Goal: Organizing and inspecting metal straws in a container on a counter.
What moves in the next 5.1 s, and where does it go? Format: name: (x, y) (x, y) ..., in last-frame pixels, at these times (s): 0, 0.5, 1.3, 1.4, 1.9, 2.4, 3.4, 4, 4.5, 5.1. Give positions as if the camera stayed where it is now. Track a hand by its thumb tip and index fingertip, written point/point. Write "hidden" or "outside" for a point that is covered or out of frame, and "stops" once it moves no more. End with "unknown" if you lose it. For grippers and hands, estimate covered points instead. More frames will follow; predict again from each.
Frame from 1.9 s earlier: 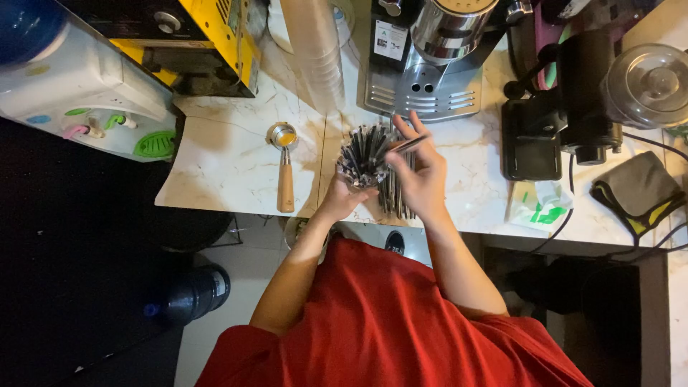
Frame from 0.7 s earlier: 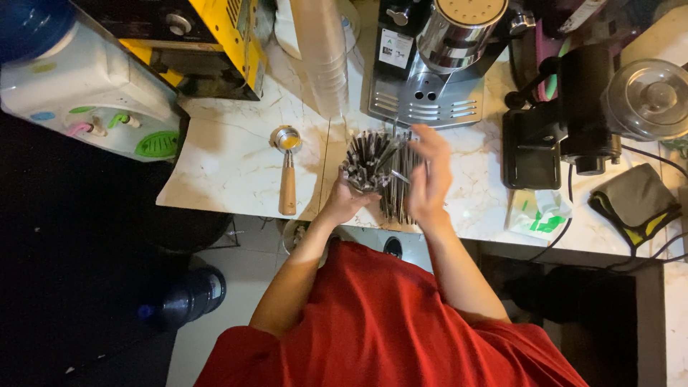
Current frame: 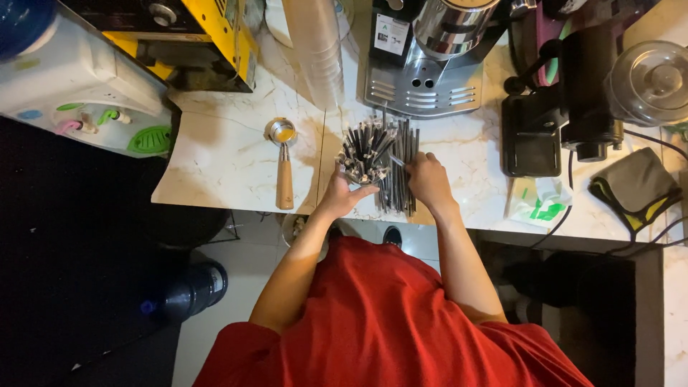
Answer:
wrapped dark straws: (415, 167) (415, 169) (466, 139) (467, 139) (482, 121) (378, 149) (372, 153) hidden hidden hidden
wrapped dark straws: hidden hidden hidden hidden hidden hidden hidden (415, 170) (415, 164) (446, 150)
left hand: (375, 190)/(360, 157) (376, 191)/(363, 160) (374, 192)/(368, 169) (374, 190)/(369, 168) (374, 189)/(369, 167) (375, 187)/(362, 159) (374, 193)/(359, 163) (374, 191)/(357, 156) (384, 185)/(366, 190) (378, 188)/(372, 163)
right hand: (407, 168)/(414, 167) (409, 167)/(420, 169) (477, 135)/(467, 126) (477, 137)/(462, 124) (476, 126)/(463, 117) (366, 160)/(361, 156) (383, 167)/(359, 144) (416, 152)/(423, 143) (415, 168)/(422, 166) (456, 138)/(453, 136)

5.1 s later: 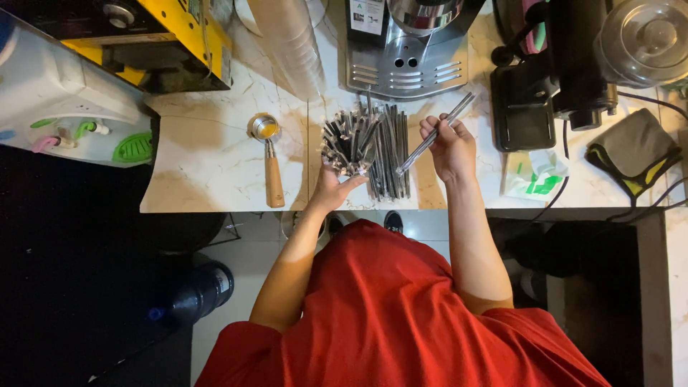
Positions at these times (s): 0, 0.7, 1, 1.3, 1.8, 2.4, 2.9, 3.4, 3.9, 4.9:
wrapped dark straws: (435, 133) (435, 109) (374, 144) (368, 147) (371, 150) (371, 150) (371, 150) hidden hidden hidden
wrapped dark straws: hidden hidden hidden hidden (402, 153) (402, 155) (408, 148) (427, 129) (432, 123) hidden
left hand: (367, 179)/(359, 154) (364, 182)/(352, 154) (365, 182)/(347, 152) (361, 182)/(343, 151) (362, 182)/(351, 157) (364, 183)/(355, 162) (362, 183)/(345, 156) (362, 180)/(342, 189) (361, 184)/(355, 164) (363, 181)/(354, 156)
right hand: (445, 119)/(443, 117) (426, 111)/(432, 104) (356, 144)/(359, 139) (355, 159)/(357, 150) (400, 148)/(408, 143) (402, 154)/(411, 149) (405, 147)/(415, 145) (436, 115)/(433, 111) (449, 110)/(444, 108) (388, 142)/(393, 120)

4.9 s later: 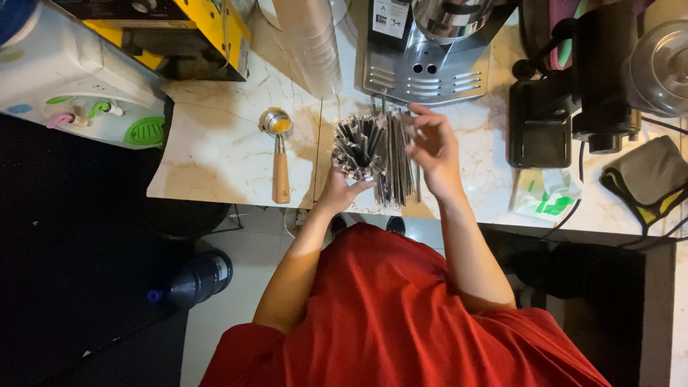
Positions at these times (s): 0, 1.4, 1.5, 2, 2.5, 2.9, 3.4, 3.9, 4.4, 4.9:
wrapped dark straws: hidden (414, 131) (423, 127) (455, 120) (461, 117) (465, 113) (378, 148) (381, 154) hidden hidden
left hand: (375, 183)/(368, 157) (373, 183)/(368, 160) (375, 182)/(370, 158) (361, 190)/(358, 173) (372, 183)/(369, 162) (373, 182)/(370, 162) (367, 183)/(364, 164) (371, 183)/(365, 161) stops
right hand: (405, 146)/(413, 123) (415, 140)/(414, 138) (419, 136)/(417, 133) (439, 130)/(441, 128) (452, 121)/(451, 119) (438, 124)/(440, 115) (372, 159)/(375, 156) (372, 158)/(377, 139) (398, 161)/(384, 135) (393, 158)/(413, 149)

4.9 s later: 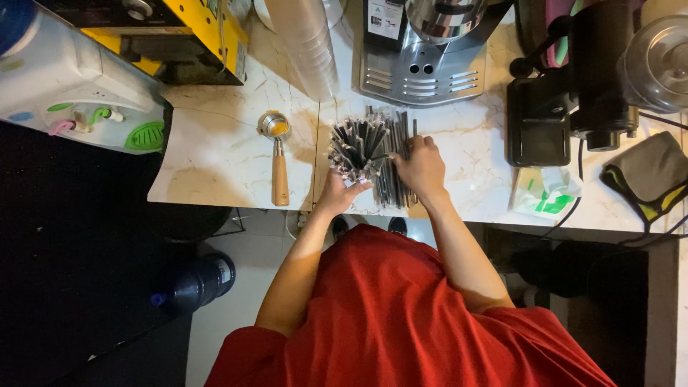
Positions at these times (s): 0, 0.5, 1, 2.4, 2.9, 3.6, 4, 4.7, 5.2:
wrapped dark straws: (411, 159) (410, 157) (423, 143) (470, 115) (394, 139) (390, 152) stops
wrapped dark straws: hidden hidden hidden hidden hidden (415, 170) (415, 164) (421, 143) (437, 130)
right hand: (392, 157)/(412, 147) (405, 151)/(410, 151) (419, 132)/(416, 128) (475, 112)/(473, 103) (374, 138)/(373, 143) (412, 151)/(412, 117) (406, 158)/(417, 149) (415, 150)/(415, 145) (439, 126)/(438, 117)

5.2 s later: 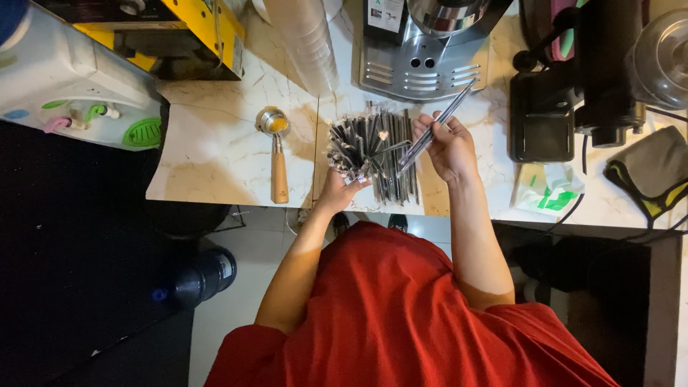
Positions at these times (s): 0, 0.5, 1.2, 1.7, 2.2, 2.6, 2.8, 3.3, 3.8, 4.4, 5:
wrapped dark straws: (436, 126) (465, 115) (473, 113) (408, 134) (378, 147) hidden hidden hidden hidden hidden hidden
wrapped dark straws: hidden hidden hidden hidden hidden (410, 158) (410, 158) (410, 153) (423, 139) (437, 122) (457, 119)
right hand: (438, 122)/(438, 113) (463, 113)/(459, 110) (468, 114)/(466, 110) (385, 144)/(384, 138) (370, 155)/(368, 150) (413, 136)/(414, 130) (414, 154)/(420, 149) (407, 155)/(419, 145) (419, 138)/(414, 132) (425, 127)/(422, 127) (458, 115)/(451, 112)

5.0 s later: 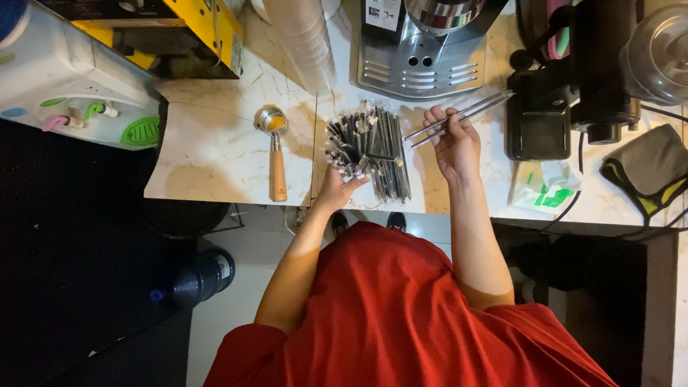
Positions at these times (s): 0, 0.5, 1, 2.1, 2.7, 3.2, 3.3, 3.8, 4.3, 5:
wrapped dark straws: (457, 118) (405, 134) (373, 140) hidden hidden hidden hidden hidden hidden hidden
wrapped dark straws: hidden hidden hidden (403, 156) (408, 151) (404, 153) (405, 147) (456, 114) (455, 116) (429, 120)
right hand: (458, 114)/(451, 112) (385, 139)/(380, 134) (358, 154)/(362, 156) (394, 154)/(407, 152) (405, 143)/(409, 142) (393, 156)/(401, 153) (395, 152)/(402, 151) (444, 121)/(443, 118) (435, 126)/(435, 123) (388, 136)/(386, 131)

